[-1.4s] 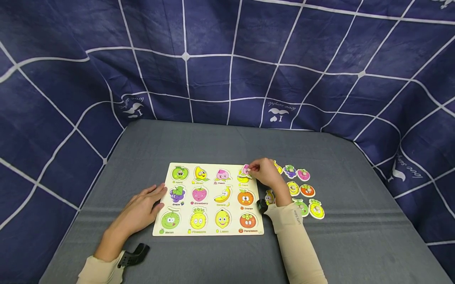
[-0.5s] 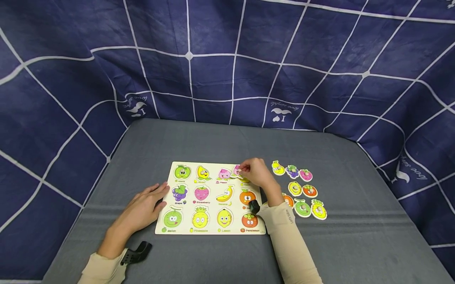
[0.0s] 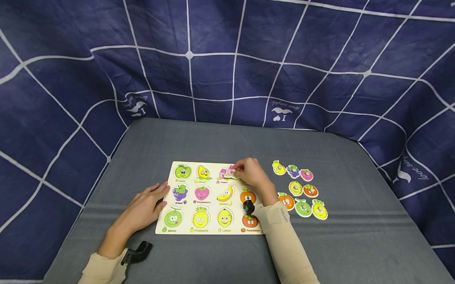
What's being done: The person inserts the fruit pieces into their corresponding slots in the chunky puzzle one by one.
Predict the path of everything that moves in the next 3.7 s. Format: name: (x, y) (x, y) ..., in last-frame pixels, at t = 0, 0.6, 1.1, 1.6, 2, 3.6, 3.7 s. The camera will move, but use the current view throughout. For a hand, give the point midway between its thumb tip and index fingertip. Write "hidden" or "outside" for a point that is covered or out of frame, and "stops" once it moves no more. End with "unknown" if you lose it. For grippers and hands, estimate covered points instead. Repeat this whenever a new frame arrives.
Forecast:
right hand: (231, 173) (224, 174) (222, 175) (223, 175) (223, 175) (244, 169) (246, 169)

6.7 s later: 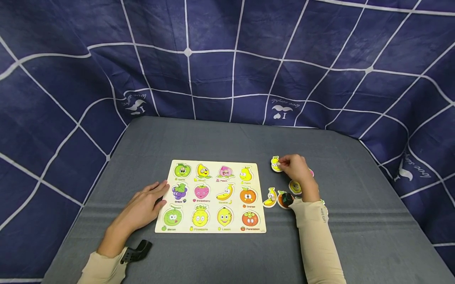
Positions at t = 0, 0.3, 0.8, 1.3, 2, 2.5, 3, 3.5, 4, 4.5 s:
yellow pear puzzle piece: (276, 164) (274, 164) (269, 165) (261, 168) (251, 173) (247, 172) stops
right hand: (278, 166) (276, 165) (270, 167) (261, 170) (252, 175) (247, 176) (245, 176) (245, 176) (245, 177) (249, 173)

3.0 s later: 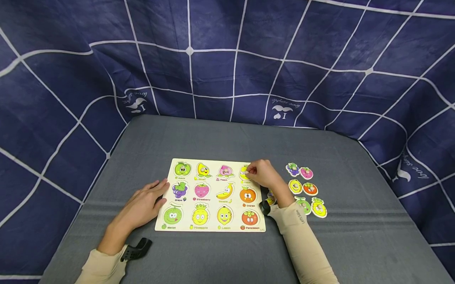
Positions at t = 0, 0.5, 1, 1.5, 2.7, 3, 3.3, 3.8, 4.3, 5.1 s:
right hand: (245, 175) (245, 175) (245, 176) (249, 172) (281, 168) (287, 169) (290, 170) (293, 170) stops

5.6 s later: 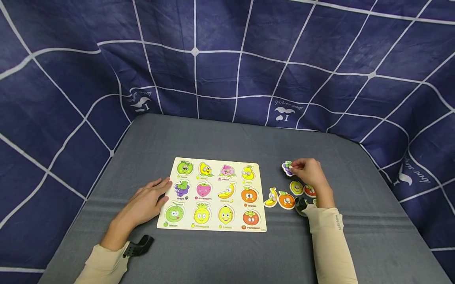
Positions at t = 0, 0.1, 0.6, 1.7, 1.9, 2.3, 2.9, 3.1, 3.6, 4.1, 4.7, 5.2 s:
purple grape puzzle piece: (288, 168) (286, 168) (281, 169) (266, 168) (262, 168) (254, 168) (241, 169) (235, 170) (227, 172) (220, 174) (207, 178) (198, 182)
right hand: (291, 170) (289, 170) (283, 171) (267, 170) (263, 170) (254, 170) (240, 171) (235, 172) (226, 174) (219, 176) (206, 179) (196, 184)

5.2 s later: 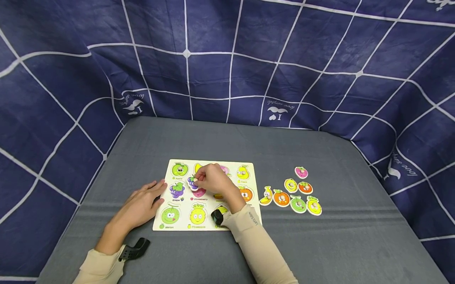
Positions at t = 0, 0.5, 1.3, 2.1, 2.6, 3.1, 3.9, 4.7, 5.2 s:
purple grape puzzle piece: (193, 183) (184, 188) (176, 190) stops
right hand: (191, 185) (181, 189) (174, 191) (173, 191) (184, 186) (197, 183) (225, 177) (248, 171) (261, 168)

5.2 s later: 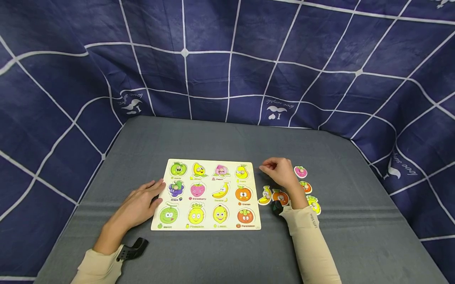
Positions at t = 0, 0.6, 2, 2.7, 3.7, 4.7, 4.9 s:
pink strawberry puzzle piece: (300, 171) hidden (300, 171) (300, 172) (296, 168) (284, 167) (281, 167)
right hand: (260, 168) (272, 165) (303, 171) (303, 172) (299, 169) (286, 168) (283, 169)

